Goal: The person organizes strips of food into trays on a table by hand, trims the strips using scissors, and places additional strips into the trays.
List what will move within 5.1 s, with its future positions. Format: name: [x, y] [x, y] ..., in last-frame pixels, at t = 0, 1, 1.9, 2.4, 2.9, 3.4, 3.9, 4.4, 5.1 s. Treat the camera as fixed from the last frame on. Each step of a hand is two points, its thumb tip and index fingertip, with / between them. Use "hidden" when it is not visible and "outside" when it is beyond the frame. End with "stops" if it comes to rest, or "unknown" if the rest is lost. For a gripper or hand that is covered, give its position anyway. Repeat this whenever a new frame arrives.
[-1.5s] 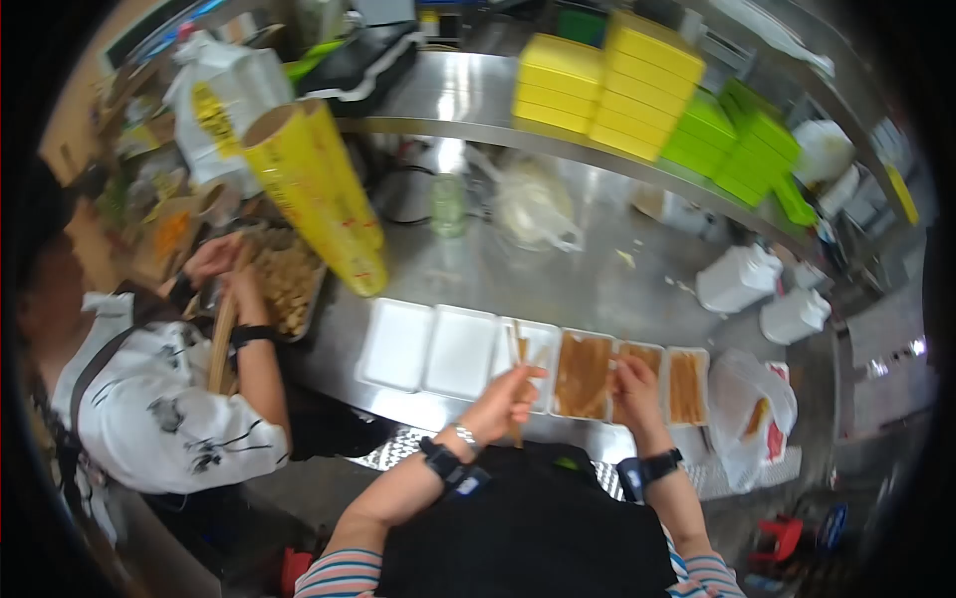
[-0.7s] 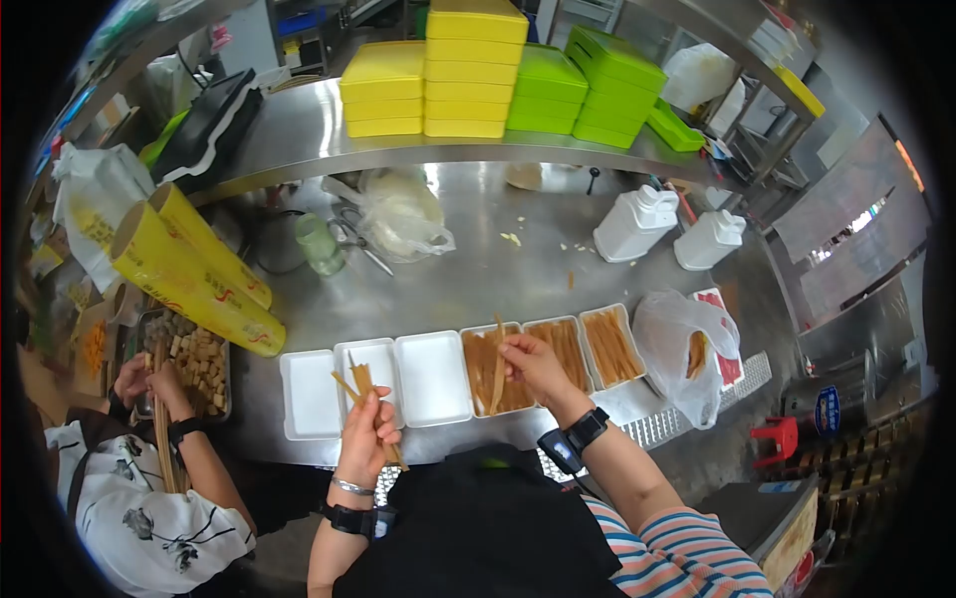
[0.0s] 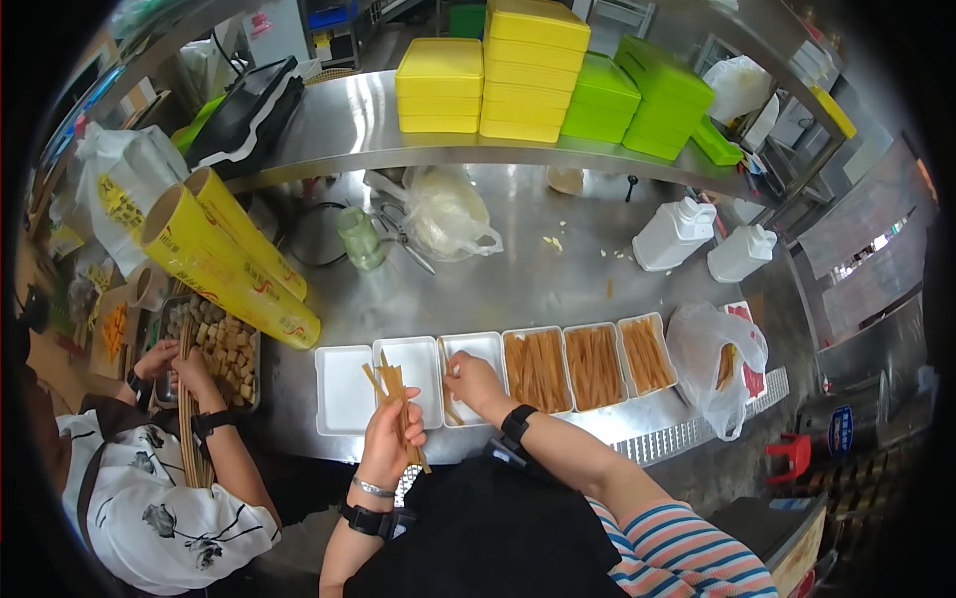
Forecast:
small bunch of tan food strips: [397, 410] [447, 397] [432, 393] [419, 397] [440, 387] [426, 394] [455, 387] [434, 399] [464, 389]
left hand: [397, 398]/[415, 389] [457, 388]/[464, 386] [431, 374]/[446, 368] [421, 378]/[436, 375] [444, 372]/[461, 368] [430, 377]/[443, 372] [456, 374]/[477, 365] [433, 382]/[451, 374] [463, 384]/[478, 369]
right hand: [447, 375]/[453, 365] [459, 375]/[458, 374] [443, 388]/[441, 388] [468, 364]/[466, 362] [458, 390]/[456, 391] [469, 384]/[473, 377] [468, 388]/[464, 388] [479, 371]/[484, 364] [464, 397]/[457, 393]

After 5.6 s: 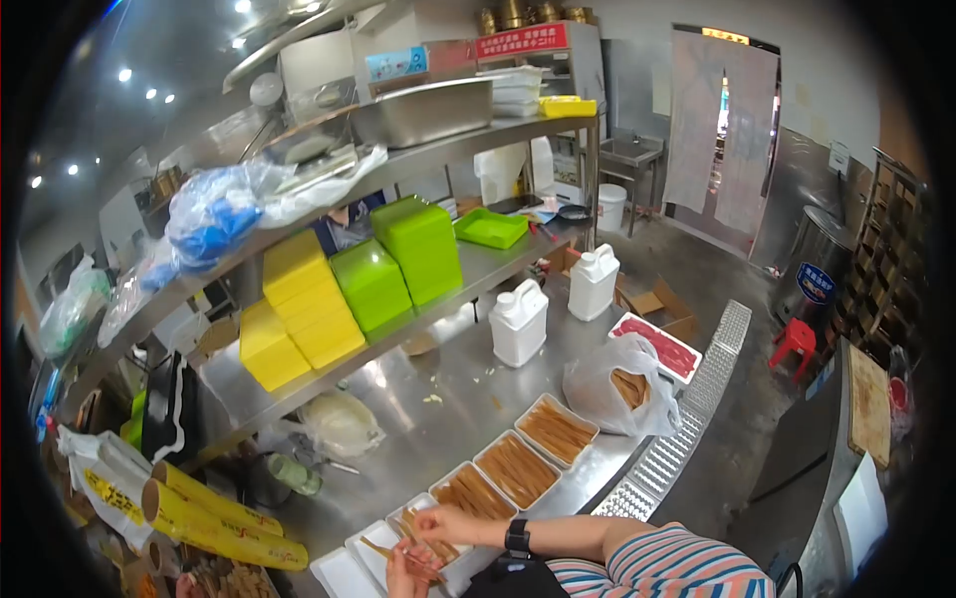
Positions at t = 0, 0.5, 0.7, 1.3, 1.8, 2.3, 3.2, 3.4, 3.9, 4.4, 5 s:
small bunch of tan food strips: [406, 561] [394, 565] [392, 564] [393, 550] [391, 552] [426, 529] hidden hidden hidden hidden hidden
left hand: [401, 546]/[416, 541] [390, 558]/[401, 553] [389, 557]/[400, 553] [392, 542]/[400, 532] [385, 548]/[395, 539] [427, 514]/[429, 518] outside outside outside outside [370, 579]/[374, 576]
right hand: [418, 532]/[418, 527] [436, 531]/[438, 524] [434, 527]/[437, 521] [425, 534]/[426, 530] [443, 517]/[445, 509] [552, 483]/[551, 480] [575, 469]/[580, 482] stops

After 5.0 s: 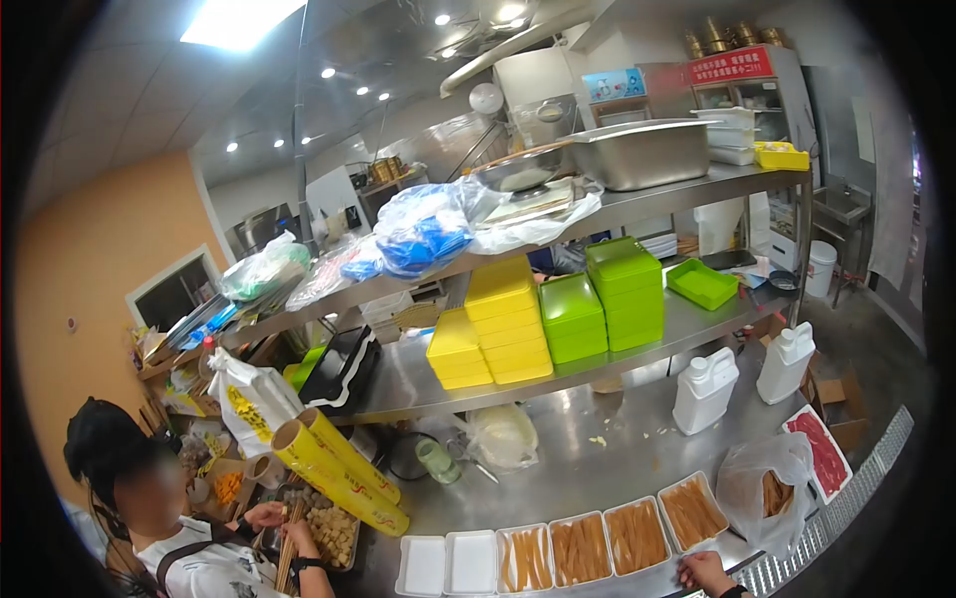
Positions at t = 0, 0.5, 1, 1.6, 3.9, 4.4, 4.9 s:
left hand: [443, 572]/[449, 571] [451, 543]/[459, 544] unknown

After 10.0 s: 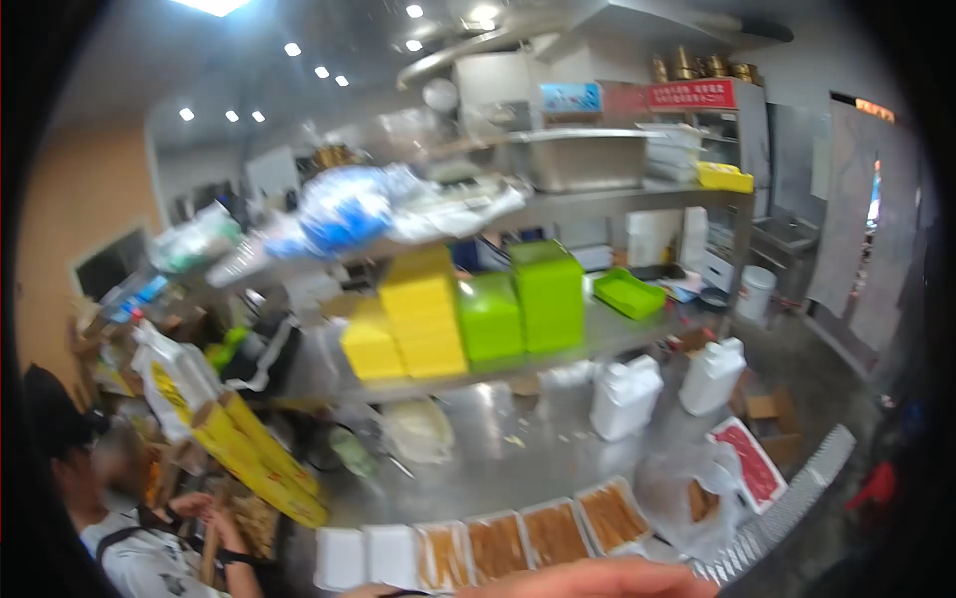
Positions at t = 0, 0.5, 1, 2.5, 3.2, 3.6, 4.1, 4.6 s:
left hand: [380, 597]/[702, 571] outside/[774, 557] outside [469, 584]/[464, 583] [491, 578]/[489, 575] [499, 596]/[495, 595] outside [486, 597]/outside
right hand: [607, 557]/[605, 570] [607, 557]/[604, 569] [608, 556]/[604, 570] [609, 558]/[607, 570] [608, 559]/[605, 571] [619, 566]/[617, 577] [693, 473]/[700, 465] [684, 479]/[680, 479]

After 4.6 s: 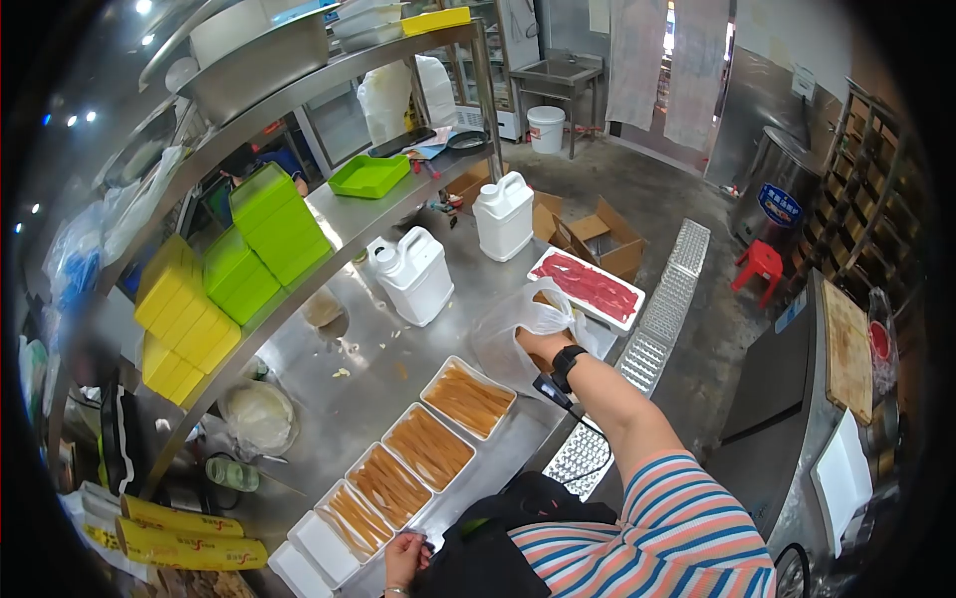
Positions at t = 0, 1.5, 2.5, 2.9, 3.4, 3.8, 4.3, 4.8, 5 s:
large bunch of tan food strips: [535, 332] [538, 333] [348, 393] [341, 482] [345, 522] [349, 535] [346, 577] [302, 578] [298, 565]
left hand: [420, 533]/[424, 539] [415, 535]/[423, 542] [372, 532]/[379, 525] [355, 486]/[356, 471] [338, 506]/[348, 494] [333, 522]/[345, 513] [319, 562]/[333, 555] [282, 562]/[295, 557] [283, 551]/[294, 547]
right hand: [518, 330]/[515, 332] [545, 332]/[541, 316] [346, 411]/[355, 412] [344, 495]/[346, 479] [360, 525]/[342, 503] [364, 527]/[366, 521] [361, 489]/[366, 490] [344, 528]/[346, 523] [333, 532]/[338, 525]

